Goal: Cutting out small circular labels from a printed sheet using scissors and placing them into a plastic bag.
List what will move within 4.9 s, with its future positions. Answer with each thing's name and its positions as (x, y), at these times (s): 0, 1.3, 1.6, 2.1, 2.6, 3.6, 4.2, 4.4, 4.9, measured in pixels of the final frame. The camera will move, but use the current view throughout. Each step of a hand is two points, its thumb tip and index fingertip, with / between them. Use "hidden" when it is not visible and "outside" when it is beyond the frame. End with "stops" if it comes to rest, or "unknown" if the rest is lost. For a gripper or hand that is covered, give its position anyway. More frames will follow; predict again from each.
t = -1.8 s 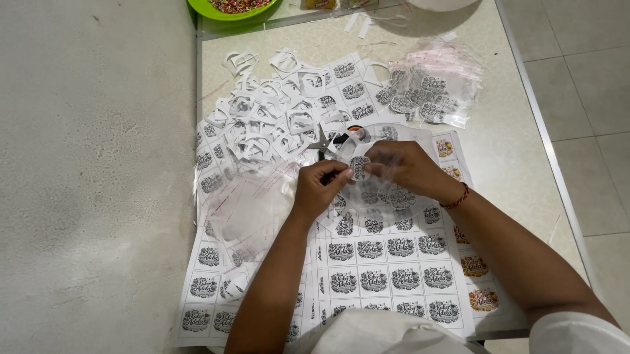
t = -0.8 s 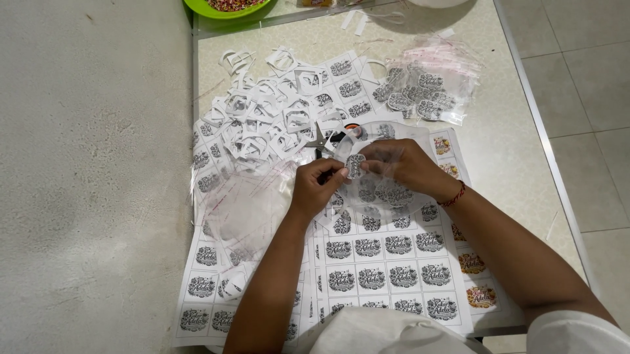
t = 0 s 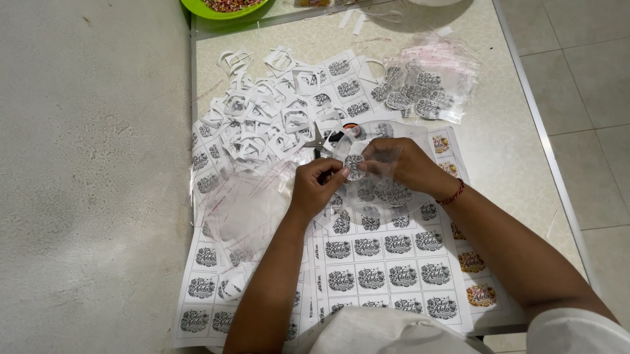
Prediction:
small round printed label: (354, 166) (343, 150) (339, 142) hidden hidden (407, 108) stops
small clear plastic bag: (369, 171) (358, 158) (352, 149) (431, 96) (426, 85) (420, 93) stops
small clear plastic bag: hidden hidden hidden hidden hidden hidden (295, 252) (324, 204) (341, 173)
left hand: (347, 171)/(348, 176) (339, 157)/(341, 168) (336, 155)/(340, 166) (350, 165)/(348, 168) (350, 164)/(350, 169) (205, 186)/(240, 187) (197, 230)/(232, 239) (310, 181)/(279, 143) (324, 170)/(299, 146)
right hand: (360, 169)/(361, 168) (387, 158)/(383, 152) (368, 188)/(362, 174) (434, 98)/(430, 91) (435, 101)/(433, 100) (335, 201)/(329, 184) (301, 259)/(289, 251) (351, 217)/(343, 177) (372, 174)/(382, 141)

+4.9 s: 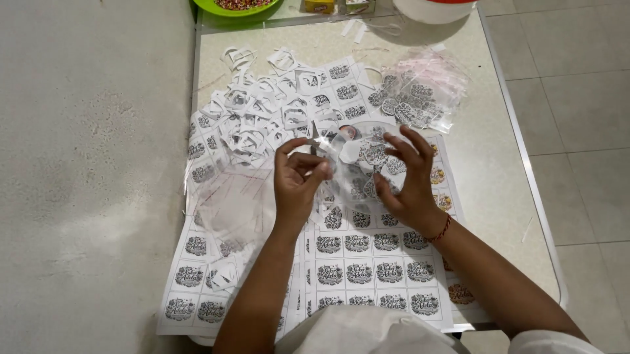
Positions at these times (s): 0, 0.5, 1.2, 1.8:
small clear plastic bag: (345, 169) (303, 163) (317, 166) (336, 158)
left hand: (327, 165)/(305, 140) (293, 157)/(263, 152) (303, 151)/(278, 139) (324, 145)/(306, 130)
right hand: (374, 172)/(388, 139) (359, 189)/(363, 190) (355, 180)/(350, 171) (374, 150)/(370, 148)

